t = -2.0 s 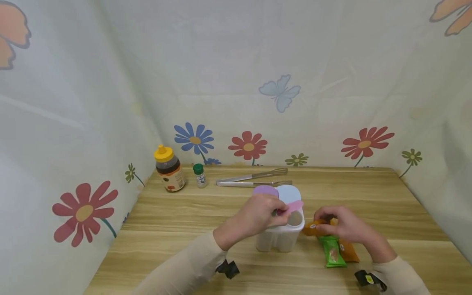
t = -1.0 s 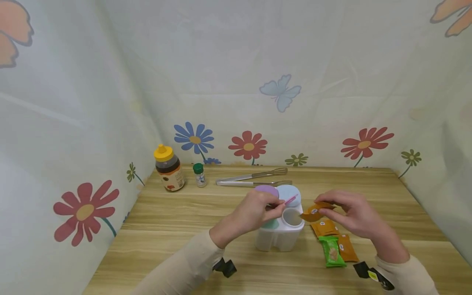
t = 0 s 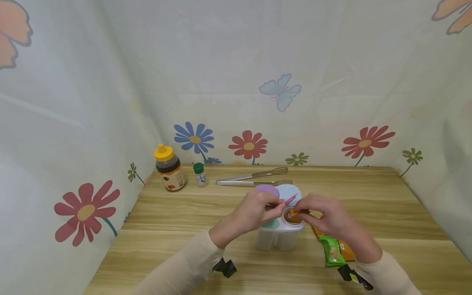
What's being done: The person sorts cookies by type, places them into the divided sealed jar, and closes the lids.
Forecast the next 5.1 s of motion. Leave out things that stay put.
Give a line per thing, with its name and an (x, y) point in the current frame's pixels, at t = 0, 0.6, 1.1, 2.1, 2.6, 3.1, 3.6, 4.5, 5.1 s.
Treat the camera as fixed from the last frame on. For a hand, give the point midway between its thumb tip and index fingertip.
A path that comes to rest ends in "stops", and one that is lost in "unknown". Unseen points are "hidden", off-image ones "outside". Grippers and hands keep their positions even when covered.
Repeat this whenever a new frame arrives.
orange cookie packet: (319, 230) (319, 230) (319, 230) (319, 230) (319, 230) (319, 230) (323, 227) (325, 223) (319, 217)
right hand: (289, 214) (290, 218) (291, 220) (304, 205) (308, 207) (311, 213) (311, 222) (312, 221) (311, 215)

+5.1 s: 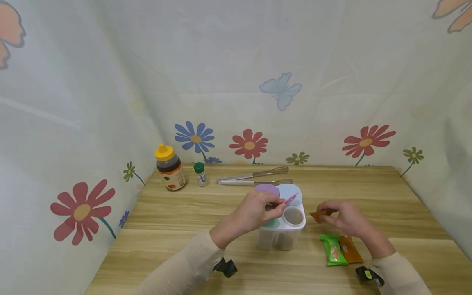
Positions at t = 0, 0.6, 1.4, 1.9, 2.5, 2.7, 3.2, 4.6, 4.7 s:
orange cookie packet: (322, 215) (320, 210) (319, 208) (315, 206) (305, 205) (301, 204) (298, 205) (296, 214) hidden
right hand: (312, 214) (313, 206) (314, 204) (310, 203) (302, 201) (300, 201) (297, 203) (294, 214) (297, 216)

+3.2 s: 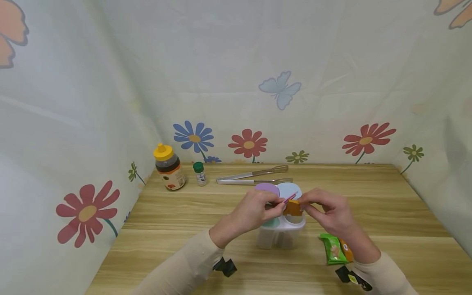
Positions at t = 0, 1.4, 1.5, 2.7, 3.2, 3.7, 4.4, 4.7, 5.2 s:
right hand: (295, 203) (292, 214) (296, 216) (307, 210) (314, 214) (319, 217) (328, 223) (331, 227) (333, 238)

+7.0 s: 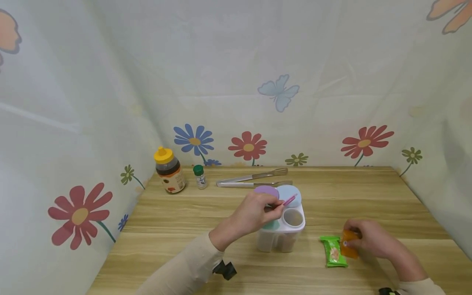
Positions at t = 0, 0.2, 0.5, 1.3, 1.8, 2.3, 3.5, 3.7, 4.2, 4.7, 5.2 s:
orange cookie packet: (350, 244) (349, 241) (346, 235) (339, 224) (333, 218) (329, 212) (311, 205) (305, 206) (300, 208) (296, 213) (295, 215)
right hand: (337, 238) (336, 235) (336, 229) (330, 219) (328, 214) (324, 208) (308, 200) (306, 201) (299, 205) (292, 210) (290, 213)

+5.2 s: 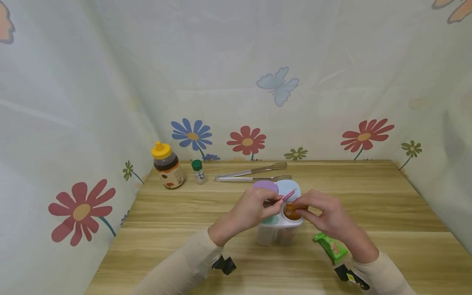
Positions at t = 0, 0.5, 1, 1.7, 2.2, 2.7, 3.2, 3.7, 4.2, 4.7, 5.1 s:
pink jar lid: (288, 195) (288, 196) (287, 196) (288, 196) (288, 196) (290, 199) (292, 199) (293, 201) (294, 205) (293, 208) (293, 209)
left hand: (277, 202) (278, 202) (277, 203) (277, 203) (278, 203) (279, 206) (280, 206) (282, 207) (282, 211) (283, 213) (284, 214)

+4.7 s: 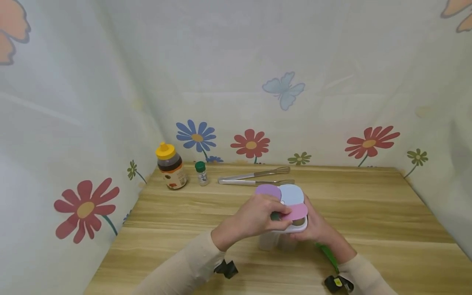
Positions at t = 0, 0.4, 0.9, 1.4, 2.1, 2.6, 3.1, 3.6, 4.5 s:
left hand: (285, 217) (286, 219) (287, 220) (290, 222) (291, 224) (294, 223) (288, 222) (267, 213) (252, 208)

